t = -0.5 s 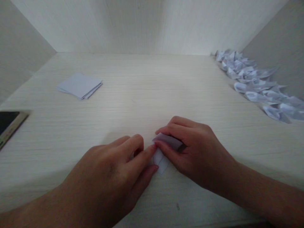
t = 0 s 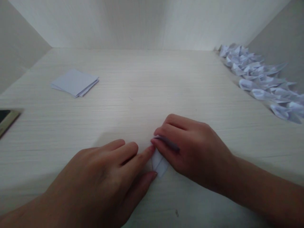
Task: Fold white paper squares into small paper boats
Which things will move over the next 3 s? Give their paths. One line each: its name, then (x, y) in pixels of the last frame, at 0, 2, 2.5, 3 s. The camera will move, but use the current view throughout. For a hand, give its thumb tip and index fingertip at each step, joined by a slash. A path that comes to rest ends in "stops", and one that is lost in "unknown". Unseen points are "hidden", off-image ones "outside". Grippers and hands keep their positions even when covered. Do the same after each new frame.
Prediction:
folded white paper: (161, 153) (155, 152) (154, 152) (151, 150)
left hand: (149, 164)/(155, 152) (140, 181)/(155, 164) (140, 181)/(157, 159) (143, 181)/(152, 157)
right hand: (157, 139)/(160, 145) (163, 157)/(158, 164) unknown

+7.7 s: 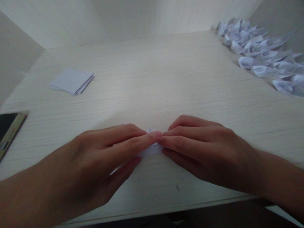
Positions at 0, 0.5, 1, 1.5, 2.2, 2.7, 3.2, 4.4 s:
folded white paper: (153, 144) (154, 139) (154, 138) (153, 139) (152, 138) (152, 139) (151, 139) (152, 131)
left hand: (137, 154)/(165, 138) (136, 164)/(160, 152) (137, 158)/(164, 140) (143, 140)/(154, 133) (137, 145)/(150, 144) (144, 157)/(147, 152) unknown
right hand: (170, 145)/(163, 148) (166, 148)/(164, 150) (168, 146)/(165, 150) (161, 135)/(156, 141) (157, 132)/(155, 135) (162, 130)/(157, 132) (159, 129)/(161, 129) (162, 137)/(172, 125)

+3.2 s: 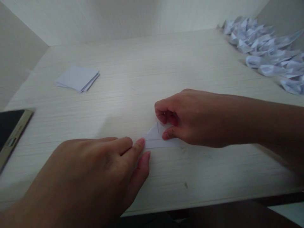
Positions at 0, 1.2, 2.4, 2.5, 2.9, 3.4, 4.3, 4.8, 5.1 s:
folded white paper: (158, 137) (158, 129) (158, 110) (155, 110) (151, 100) (147, 101) (143, 100) (153, 90) (155, 83)
right hand: (166, 128)/(168, 127) (168, 136)/(178, 124) (161, 95)/(161, 93) (161, 95)/(157, 93) (161, 96)/(157, 90) (158, 95)/(158, 92) (158, 95)/(158, 99) (163, 91)/(167, 98) (164, 86)/(169, 97)

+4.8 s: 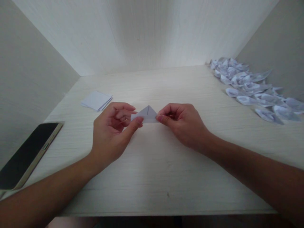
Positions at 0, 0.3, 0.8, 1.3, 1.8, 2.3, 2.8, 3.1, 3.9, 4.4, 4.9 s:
left hand: (145, 119)/(135, 111) (138, 111)/(132, 111) (138, 112)/(133, 106) (138, 113)/(135, 108) (139, 112)/(136, 109) (140, 112)/(136, 110) (139, 112)/(136, 118) (140, 114)/(136, 119) (139, 115)/(137, 114) (140, 114)/(141, 113) (147, 124)/(147, 115)
right hand: (155, 116)/(157, 121) (155, 113)/(158, 120) (153, 114)/(157, 122) (154, 116)/(155, 123) (155, 117)/(156, 122) (156, 116)/(157, 121) (156, 117)/(156, 123) (156, 118)/(157, 124) (155, 113)/(158, 120) (153, 119)/(155, 119) (152, 122)/(154, 118)

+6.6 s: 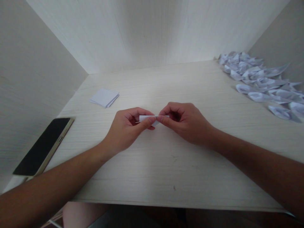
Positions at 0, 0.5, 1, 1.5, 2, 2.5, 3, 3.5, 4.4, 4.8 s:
folded white paper: (154, 119) (155, 121) (154, 121) (153, 124) (154, 127) (156, 125) (156, 126) (155, 125) (154, 121) (152, 112)
left hand: (158, 118)/(155, 117) (156, 119)/(154, 115) (155, 119)/(154, 114) (156, 117)/(155, 115) (159, 121)/(157, 119) (153, 119)/(151, 113) (155, 120)/(152, 111) (153, 119)/(148, 114) (158, 127)/(159, 116) (154, 115)/(149, 111)
right hand: (155, 117)/(160, 122) (155, 119)/(160, 123) (158, 116)/(157, 119) (158, 119)/(154, 121) (155, 121)/(158, 120) (158, 120)/(161, 119) (157, 119)/(161, 118) (162, 121)/(161, 122) (156, 121)/(160, 120) (153, 125)/(147, 116)

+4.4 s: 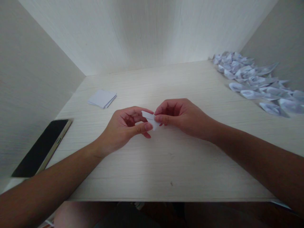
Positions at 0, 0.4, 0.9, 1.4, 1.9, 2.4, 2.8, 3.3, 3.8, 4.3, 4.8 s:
folded white paper: (151, 120) (148, 111) (151, 111) (151, 112) (146, 112) (146, 111) (146, 111) (144, 113) (142, 117) (150, 115) (148, 107)
left hand: (154, 125)/(155, 114) (151, 114)/(146, 110) (152, 115)/(147, 113) (151, 114)/(148, 117) (147, 110)/(143, 116) (151, 113)/(151, 116) (151, 112)/(144, 114) (146, 106)/(147, 115) (142, 107)/(143, 117) (146, 112)/(146, 109) (142, 103)/(138, 101)
right hand: (153, 120)/(156, 119) (149, 124)/(143, 115) (150, 114)/(147, 120) (148, 114)/(148, 121) (150, 113)/(144, 117) (150, 113)/(143, 115) (149, 114)/(142, 115) (146, 118)/(141, 115) (145, 124)/(141, 117) (151, 110)/(151, 113) (158, 106)/(159, 106)

